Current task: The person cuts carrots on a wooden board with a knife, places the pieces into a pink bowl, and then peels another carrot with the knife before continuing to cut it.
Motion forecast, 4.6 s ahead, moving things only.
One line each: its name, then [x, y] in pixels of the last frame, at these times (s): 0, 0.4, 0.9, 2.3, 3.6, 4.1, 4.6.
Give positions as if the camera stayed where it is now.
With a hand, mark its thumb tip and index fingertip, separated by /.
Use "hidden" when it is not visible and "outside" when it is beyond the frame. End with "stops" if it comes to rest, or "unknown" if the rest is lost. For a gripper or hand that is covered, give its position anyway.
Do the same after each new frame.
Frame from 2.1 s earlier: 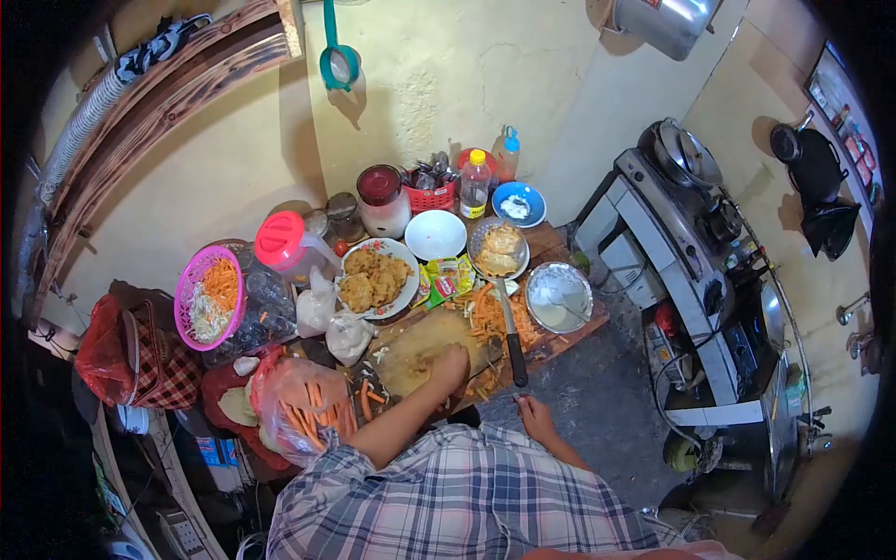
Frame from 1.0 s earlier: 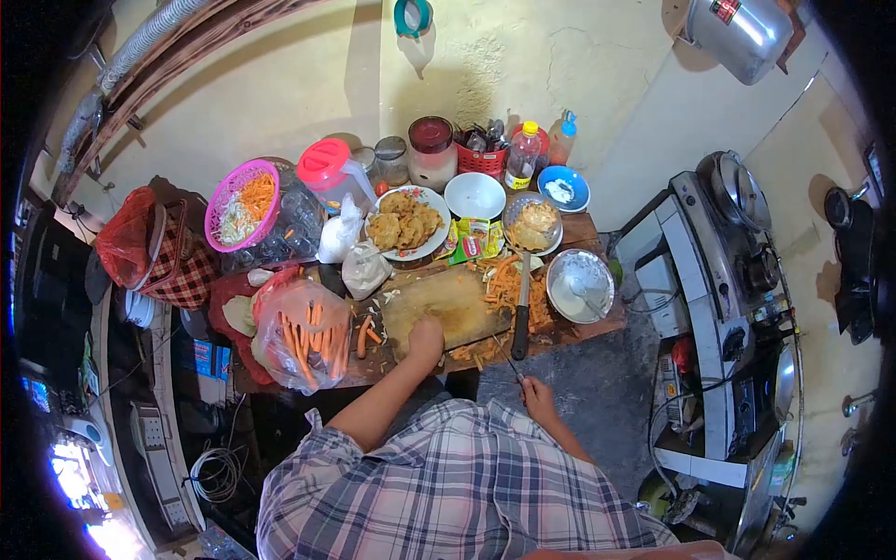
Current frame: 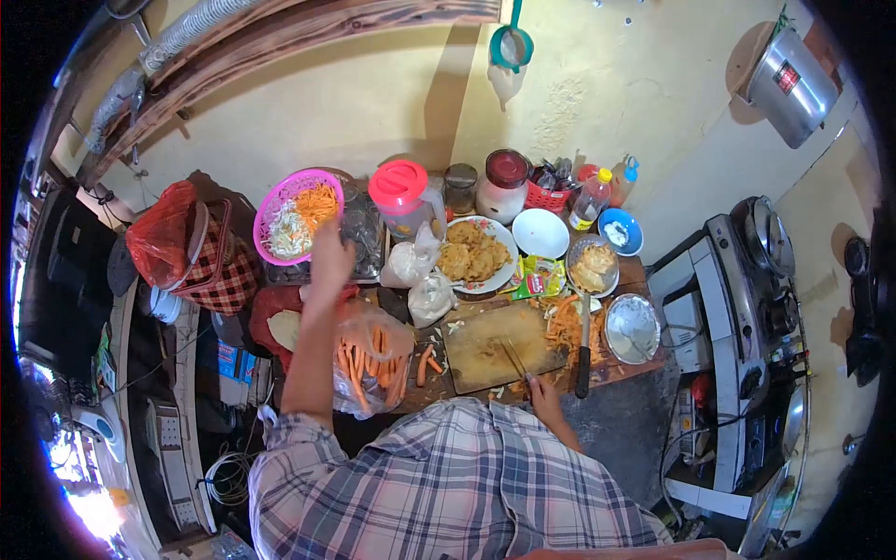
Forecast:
small kitchen knife: [519, 365] [515, 369] [514, 369] [494, 374] stops
short carrot piece: [435, 365] [446, 357] [461, 345] [474, 352] stops
left hand: [344, 243]/[342, 225] [435, 364]/[435, 362] [460, 351]/[462, 342] [475, 359]/[475, 354] stops
right hand: [531, 380]/[525, 384] [525, 384]/[517, 390] [526, 387]/[520, 393] [498, 386]/[503, 383] stops

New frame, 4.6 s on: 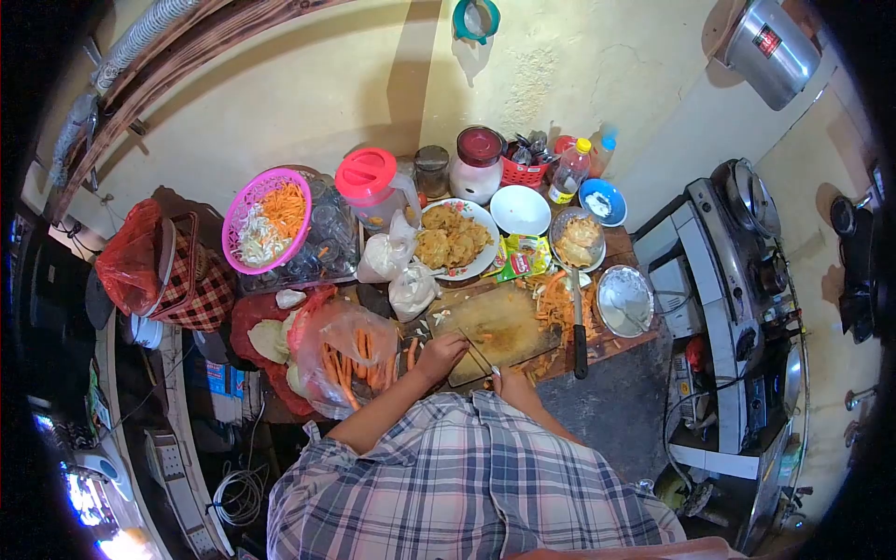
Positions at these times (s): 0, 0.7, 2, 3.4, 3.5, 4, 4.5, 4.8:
small kitchen knife: [486, 360] [489, 365] [488, 361] [485, 362] [485, 362] [488, 364] [507, 359] [504, 363]
right hand: [493, 376]/[500, 376] [496, 382]/[505, 381] [496, 379]/[502, 380] [491, 375]/[500, 377] [491, 375]/[500, 377] [497, 379]/[502, 380] [512, 375]/[517, 377] [509, 379]/[515, 379]

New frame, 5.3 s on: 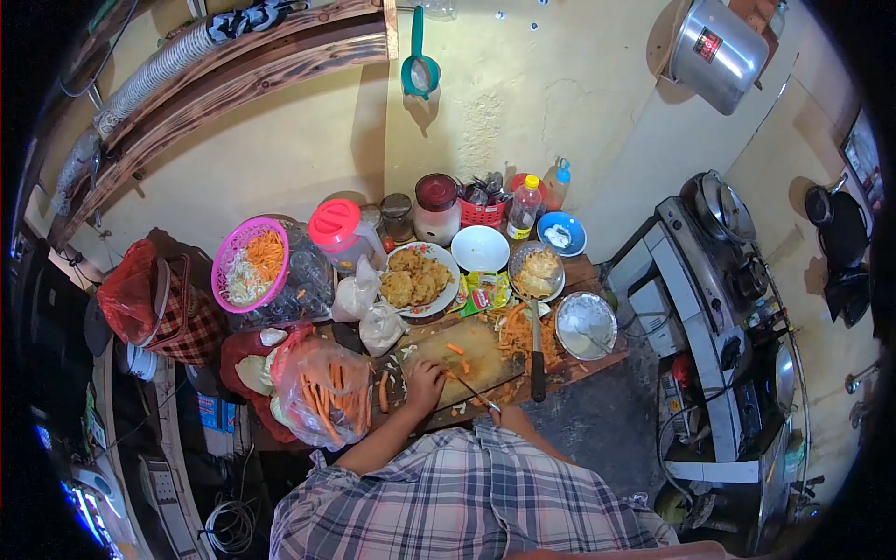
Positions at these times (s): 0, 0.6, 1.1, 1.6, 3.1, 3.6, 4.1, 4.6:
small kitchen knife: [476, 395] [468, 389] [467, 385] [458, 384] [460, 387] [461, 389] [489, 390] [474, 393]
short carrot piece: [448, 374] [449, 375] [445, 372] [443, 374] [445, 376] [448, 376] [465, 369] [428, 352]
left hand: [447, 378]/[445, 371] [446, 379]/[446, 375] [445, 379]/[444, 375] [444, 379]/[443, 375] [444, 379]/[440, 378] [443, 380]/[439, 377] [456, 353]/[459, 347] [427, 355]/[425, 352]
right hand: [490, 410]/[498, 410] [476, 399]/[482, 403] [476, 396]/[481, 398] [466, 396]/[474, 398] [466, 400]/[472, 404] [469, 401]/[476, 400] [496, 401]/[502, 400] [480, 403]/[485, 404]

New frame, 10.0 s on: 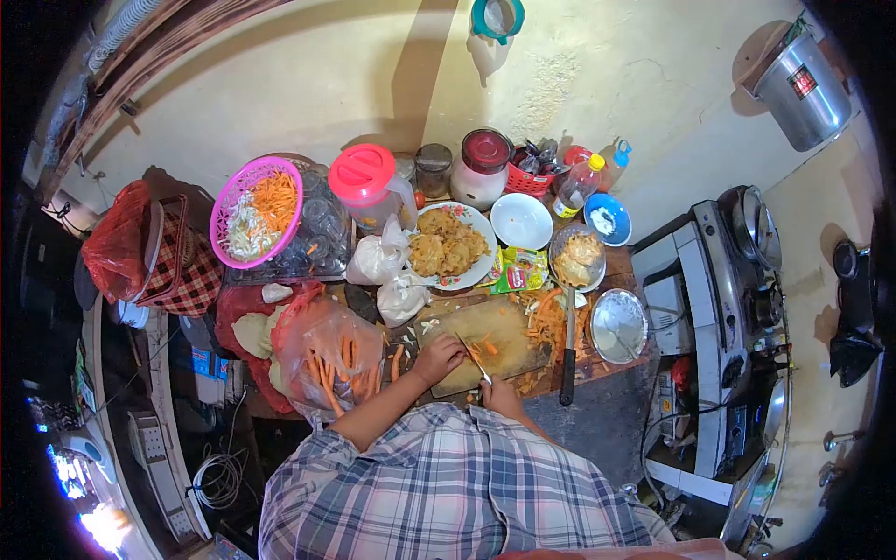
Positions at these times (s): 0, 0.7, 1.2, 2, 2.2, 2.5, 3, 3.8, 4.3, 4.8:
small kitchen knife: [479, 367] [482, 366] [480, 368] [513, 369] [512, 370] [484, 367] [481, 368] [487, 373] [478, 369] [477, 371]
left hand: [462, 357]/[460, 352] [463, 359]/[461, 352] [462, 360]/[461, 353] [497, 354]/[501, 347] [488, 346]/[491, 342] [464, 360]/[467, 356] [454, 362]/[452, 354] [455, 364]/[457, 358] stops
right hand: [482, 382]/[491, 385] [485, 382]/[494, 385] [484, 382]/[493, 385] [512, 383]/[515, 384] [508, 385]/[513, 385] [487, 384]/[493, 384] [485, 386]/[493, 385] [490, 388]/[496, 388] [483, 385]/[492, 387] [481, 385]/[491, 387]

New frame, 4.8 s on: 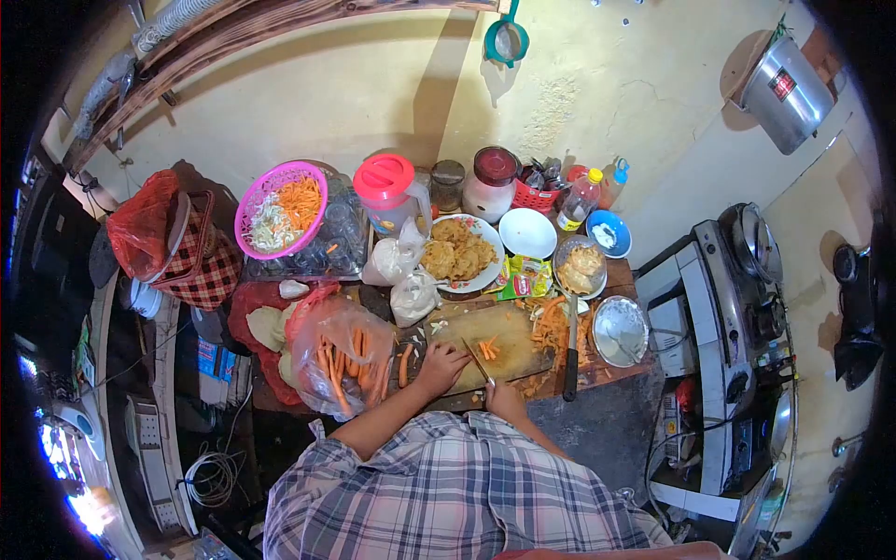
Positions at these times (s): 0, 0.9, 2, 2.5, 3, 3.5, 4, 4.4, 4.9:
small kitchen knife: [483, 371] [515, 367] [536, 372] [532, 376] [505, 355] [491, 356] [499, 355] [528, 364] [535, 378]
bunch of thin carrot sticks: [487, 349] [490, 352] [493, 355] [484, 360] [374, 292] [289, 191] hidden hidden hidden
left hand: [462, 367]/[470, 357] [486, 337]/[488, 321] [491, 370]/[497, 362] [483, 361]/[481, 358] [378, 280]/[380, 282] [290, 200]/[292, 185] [447, 315]/[441, 293] [473, 342]/[475, 338] [478, 378]/[488, 366]
right hand: [486, 385]/[496, 388] [514, 381]/[517, 384] [539, 387]/[533, 401] [536, 390]/[529, 403] [508, 370]/[501, 382] [491, 372]/[482, 383] [507, 372]/[496, 387] [536, 379]/[523, 394] [547, 390]/[537, 406]

